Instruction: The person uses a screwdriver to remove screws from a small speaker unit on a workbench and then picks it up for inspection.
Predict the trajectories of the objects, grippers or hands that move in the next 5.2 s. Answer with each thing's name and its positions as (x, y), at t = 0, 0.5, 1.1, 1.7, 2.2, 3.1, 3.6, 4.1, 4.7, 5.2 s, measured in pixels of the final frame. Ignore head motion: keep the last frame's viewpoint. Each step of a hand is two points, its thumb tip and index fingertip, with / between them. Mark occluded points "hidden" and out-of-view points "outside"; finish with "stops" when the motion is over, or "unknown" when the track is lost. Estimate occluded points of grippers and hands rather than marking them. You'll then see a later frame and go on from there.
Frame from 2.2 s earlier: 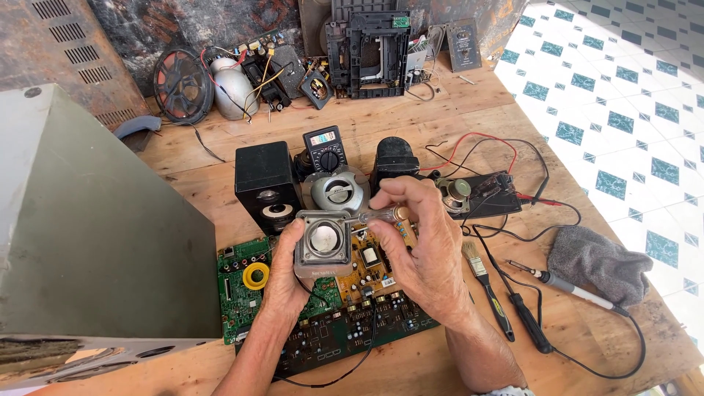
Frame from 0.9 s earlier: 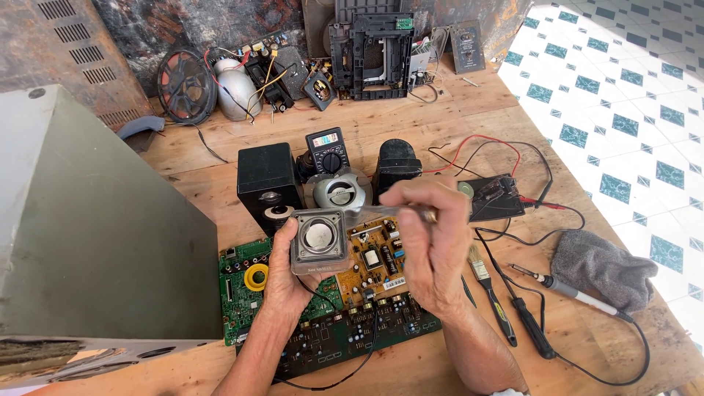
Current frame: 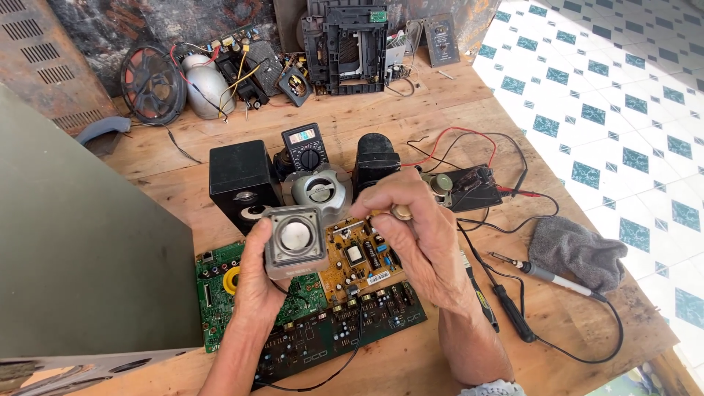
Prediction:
small square gray speaker: (295, 239) (308, 227) (305, 226) (300, 227) (303, 229) (306, 243) (304, 248) (307, 257) (291, 254) (295, 250)
clear-handled screwdriver with brass cap: (380, 216) (357, 226) (410, 212) hidden hidden (390, 232) (365, 244) (377, 241) (349, 253) (329, 277)
left hand: (265, 224)/(278, 224) (296, 205)/(296, 186) (285, 204)/(290, 189) (277, 204)/(287, 190) (280, 205)/(290, 195) (273, 220)/(291, 223) (274, 235)/(286, 222) (284, 243)/(297, 216) (264, 243)/(279, 213) (267, 237)/(275, 214)
right hand: (376, 210)/(359, 201) (362, 227)/(361, 227) (362, 229)/(367, 230) (400, 220)/(403, 222) (441, 236)/(440, 229) (368, 244)/(362, 231) (386, 221)/(369, 226) (389, 217)/(376, 217) (338, 261)/(333, 245) (304, 289)/(307, 268)

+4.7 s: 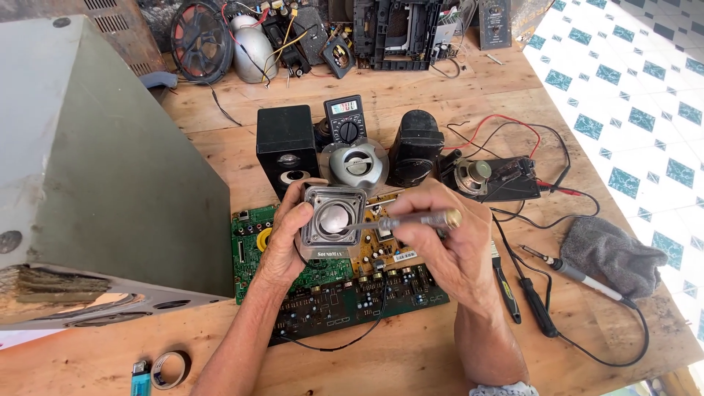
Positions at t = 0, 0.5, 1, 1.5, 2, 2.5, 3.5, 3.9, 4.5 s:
small square gray speaker: (332, 221) (335, 218) (337, 217) (349, 200) (344, 199) (336, 195) (337, 196) (328, 193) (331, 193)
clear-handled screwdriver with brass cap: (405, 221) (384, 241) (387, 233) (402, 220) (378, 234) (370, 204) (382, 203) (363, 216) (361, 213)
left hand: (310, 206)/(323, 180) (311, 202)/(318, 181) (314, 202)/(319, 180) (331, 176)/(335, 160) (324, 177)/(326, 168) (313, 173)/(316, 166) (316, 173)/(320, 169) (306, 169)/(313, 168) (308, 169)/(313, 168)
right hand: (395, 226)/(388, 212) (359, 250)/(362, 230) (359, 239)/(363, 218) (374, 217)/(402, 200) (358, 231)/(371, 220) (343, 210)/(370, 182) (367, 210)/(387, 184) (357, 218)/(361, 198) (353, 219)/(359, 196)

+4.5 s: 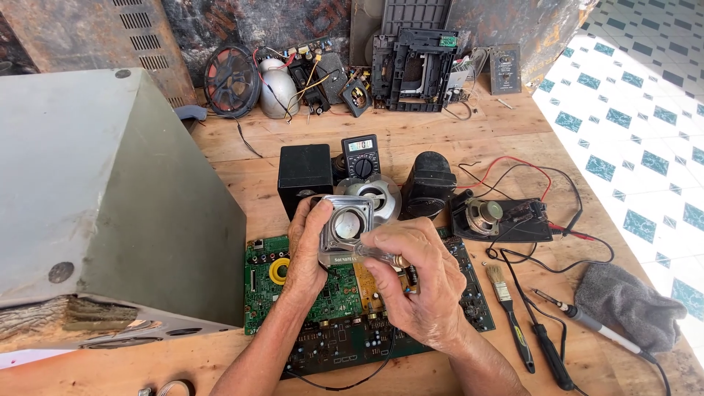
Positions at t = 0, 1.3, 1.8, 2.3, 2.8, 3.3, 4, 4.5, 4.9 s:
small square gray speaker: (345, 228) (349, 229) (356, 232) (358, 235) (360, 236) (362, 245) (342, 247) (337, 244) (334, 242)
clear-handled screwdriver with brass cap: (376, 254) (387, 238) (384, 232) (380, 237) (382, 232) (388, 235) (364, 238) (380, 230) (375, 228)
left hand: (325, 205)/(329, 203) (329, 206)/(332, 204) (337, 208)/(339, 204) (343, 210)/(343, 211) (344, 212)/(348, 211) (347, 218)/(350, 224) (324, 225)/(332, 229) (313, 223)/(335, 224) (310, 223)/(335, 223)
right hand: (369, 259)/(376, 238) (392, 248)/(397, 221) (402, 238)/(389, 207) (385, 247)/(380, 209) (376, 245)/(383, 200) (376, 234)/(373, 207) (362, 246)/(349, 212) (377, 237)/(368, 210) (371, 235)/(363, 208)

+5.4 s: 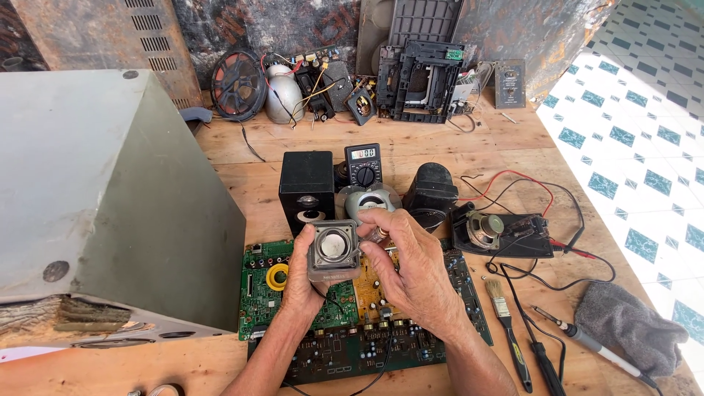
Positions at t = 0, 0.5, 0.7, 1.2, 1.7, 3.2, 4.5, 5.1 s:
clear-handled screwdriver with brass cap: (373, 236) (374, 234) (374, 231) (371, 230) (376, 237) (380, 216) (384, 228) (387, 224)
right hand: (368, 242)/(362, 215) (367, 241)/(363, 216) (368, 238)/(365, 213) (365, 239)/(356, 215) (349, 240)/(353, 212) (363, 223)/(364, 194) (376, 222)/(370, 194) (389, 222)/(377, 201)

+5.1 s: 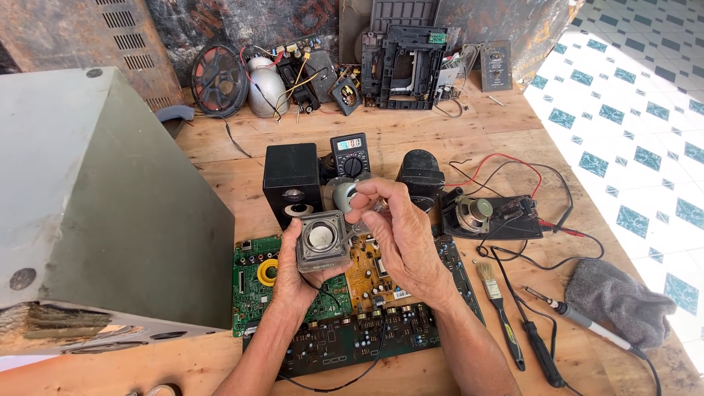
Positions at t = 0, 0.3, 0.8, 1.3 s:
clear-handled screwdriver with brass cap: (368, 213) (373, 213) (387, 207) (432, 257)
left hand: (299, 218)/(321, 225) (302, 221)/(321, 227) (301, 219)/(320, 228) (284, 212)/(307, 211)
right hand: (370, 211)/(358, 191) (373, 212)/(364, 192) (389, 212)/(376, 197) (369, 269)/(362, 274)

